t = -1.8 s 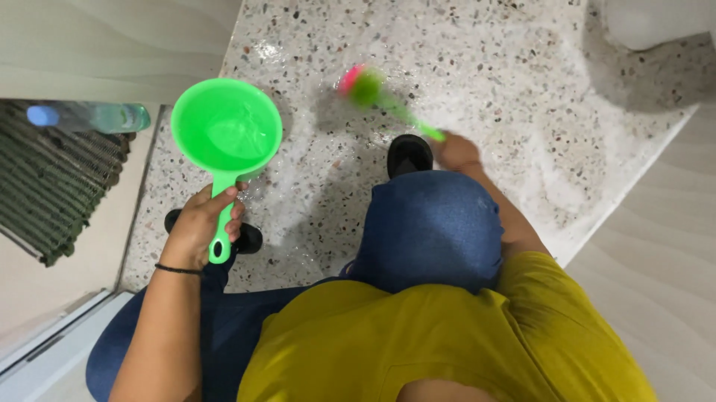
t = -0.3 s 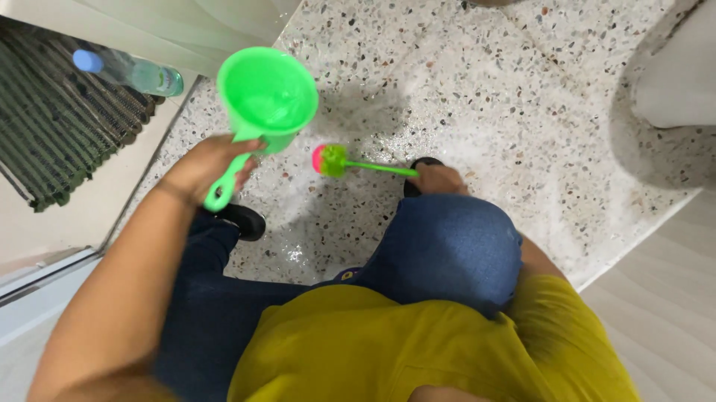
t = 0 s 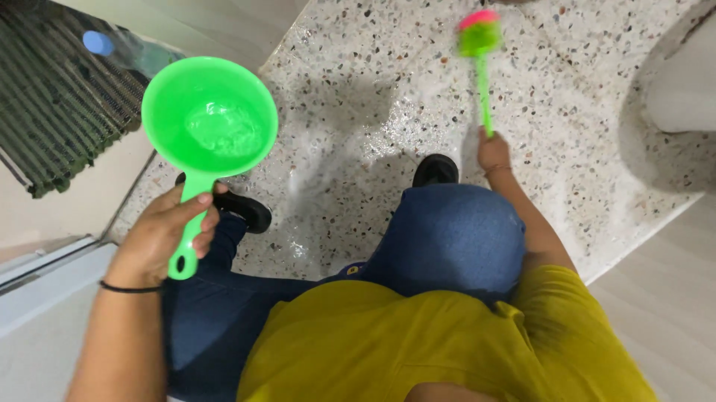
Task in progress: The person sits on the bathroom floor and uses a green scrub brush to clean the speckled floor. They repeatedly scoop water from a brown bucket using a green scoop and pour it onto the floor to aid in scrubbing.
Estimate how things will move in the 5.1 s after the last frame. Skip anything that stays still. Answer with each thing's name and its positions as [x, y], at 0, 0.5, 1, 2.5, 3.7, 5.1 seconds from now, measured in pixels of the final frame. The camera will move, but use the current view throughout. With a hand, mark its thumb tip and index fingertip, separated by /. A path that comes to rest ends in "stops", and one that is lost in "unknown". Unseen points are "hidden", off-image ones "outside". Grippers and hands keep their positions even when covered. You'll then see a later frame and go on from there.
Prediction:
green plastic water scoop: [208, 130] [226, 131] [224, 126] [252, 112] [247, 125] [232, 125]
green scrub brush with pink tip: [482, 60] [561, 107] [584, 105] [579, 253] [384, 131] [389, 70]
left hand: [209, 201]/[225, 196] [225, 202]/[240, 197] [227, 195]/[240, 191] [245, 178]/[256, 177] [246, 187]/[254, 187] [237, 192]/[245, 188]
right hand: [468, 134]/[475, 146] [512, 154]/[506, 170] [545, 156]/[539, 173] [524, 264]/[509, 269] [437, 160]/[444, 160] [416, 129]/[425, 131]

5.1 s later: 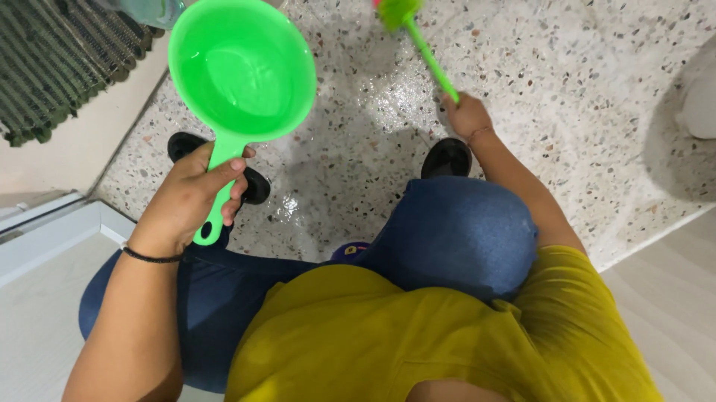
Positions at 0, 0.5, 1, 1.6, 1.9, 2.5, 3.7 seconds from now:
green plastic water scoop: [241, 83] [249, 86] [243, 78] [270, 70] [270, 64] [272, 61] [358, 15]
green scrub brush with pink tip: [413, 31] [454, 4] [490, 10] [635, 146] [548, 68] [538, 246] [551, 120]
left hand: [244, 163]/[252, 159] [248, 166]/[257, 163] [243, 160]/[254, 156] [261, 146]/[270, 143] [260, 139]/[270, 139] [258, 129]/[266, 127] [357, 63]/[351, 69]
right hand: [435, 103]/[444, 105] [453, 74]/[464, 83] [465, 88]/[470, 102] [561, 151]/[541, 161] [543, 141]/[537, 155] [487, 243]/[467, 237] [496, 171]/[484, 183]

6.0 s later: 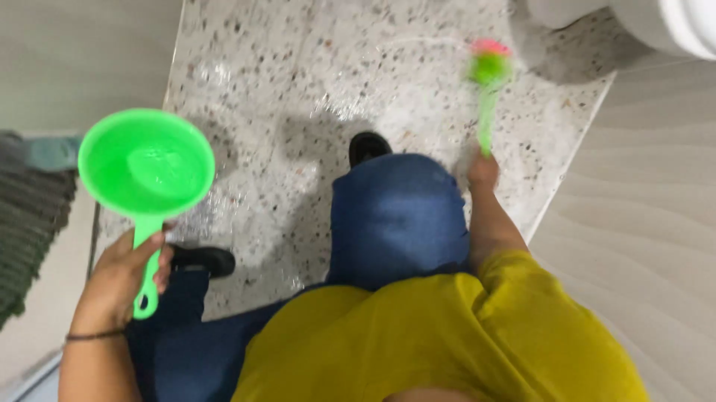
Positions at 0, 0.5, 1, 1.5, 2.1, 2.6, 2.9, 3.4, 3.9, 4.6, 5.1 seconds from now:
green plastic water scoop: [147, 174] [152, 178] [144, 196] [143, 188] [147, 180] [125, 148] [65, 147] [85, 124] [80, 107] [101, 104] [95, 114]
green scrub brush with pink tip: [488, 89] [457, 57] [400, 32] [313, 110] [425, 7] [319, 161] [260, 178] [225, 156] [260, 145] [409, 103] [309, 112]
left hand: [165, 235]/[176, 228] [167, 234]/[175, 231] [158, 249]/[164, 249] [162, 236]/[165, 238] [159, 205]/[157, 203] [152, 177]/[147, 178] [109, 204]/[112, 204] [113, 192]/[116, 194] [106, 176]/[112, 175] [130, 166]/[135, 166] [125, 160]/[124, 161]
right hand: [473, 152]/[481, 156] [450, 124]/[454, 134] [399, 107]/[405, 111] [366, 130]/[376, 131] [482, 58]/[496, 60] [382, 148]/[392, 121] [311, 159]/[320, 144] [274, 149]/[288, 139] [310, 171]/[324, 167] [388, 164]/[391, 174] [342, 163]/[350, 166]

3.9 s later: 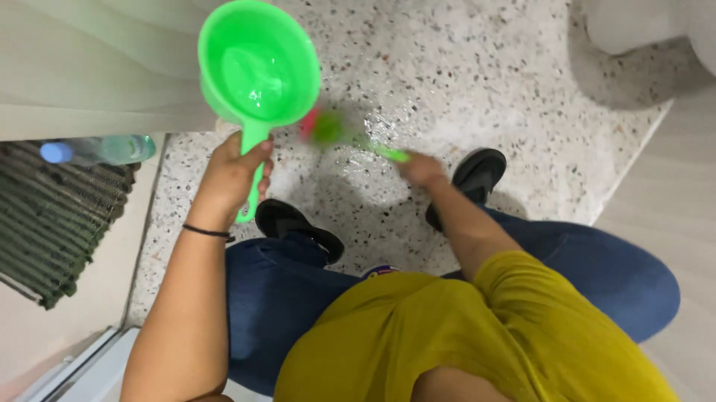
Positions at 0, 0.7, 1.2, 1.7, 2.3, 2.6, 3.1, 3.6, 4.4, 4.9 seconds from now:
green plastic water scoop: [258, 74] [283, 69] [264, 83] [243, 101] [236, 68] [249, 69] [271, 49] [273, 59] [234, 82] [212, 74]
green scrub brush with pink tip: [347, 135] [500, 93] [392, 105] [345, 126] [325, 152] [423, 69] [402, 83] [356, 84] [365, 12] [298, 142]
left hand: [270, 142]/[270, 143] [295, 131]/[295, 133] [281, 129]/[276, 132] [272, 131]/[270, 140] [269, 98]/[265, 103] [265, 110]/[261, 113] [277, 110]/[273, 114] [281, 122]/[280, 127] [262, 136]/[257, 141] [255, 130]/[239, 125]
right hand: [397, 161]/[407, 158] [473, 155]/[472, 167] [423, 155]/[428, 159] [388, 163]/[398, 164] [377, 174]/[387, 172] [437, 128]/[445, 135] [436, 130]/[443, 134] [407, 121]/[416, 125] [374, 86]/[389, 95] [348, 147]/[356, 138]

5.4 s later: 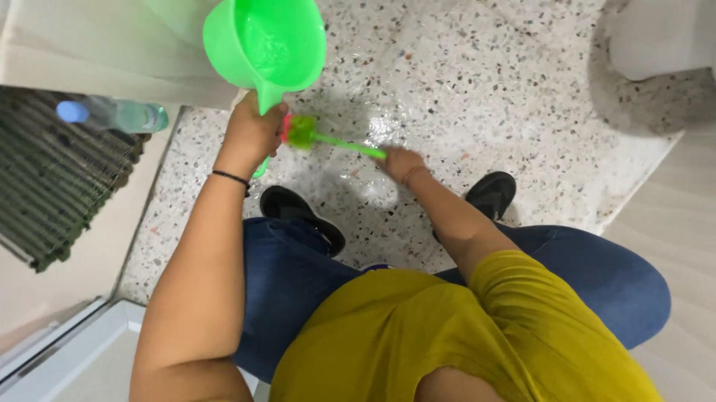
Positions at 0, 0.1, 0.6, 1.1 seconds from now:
green plastic water scoop: [265, 47] [272, 43] [320, 42] [302, 12]
green scrub brush with pink tip: [323, 138] [386, 85] [346, 134] [664, 163]
left hand: [286, 106]/[283, 108] [286, 105]/[283, 106] [315, 105]/[312, 106] [291, 81]/[289, 81]
right hand: [379, 152]/[387, 149] [418, 139]/[421, 139] [398, 160]/[408, 157] [659, 214]/[670, 235]

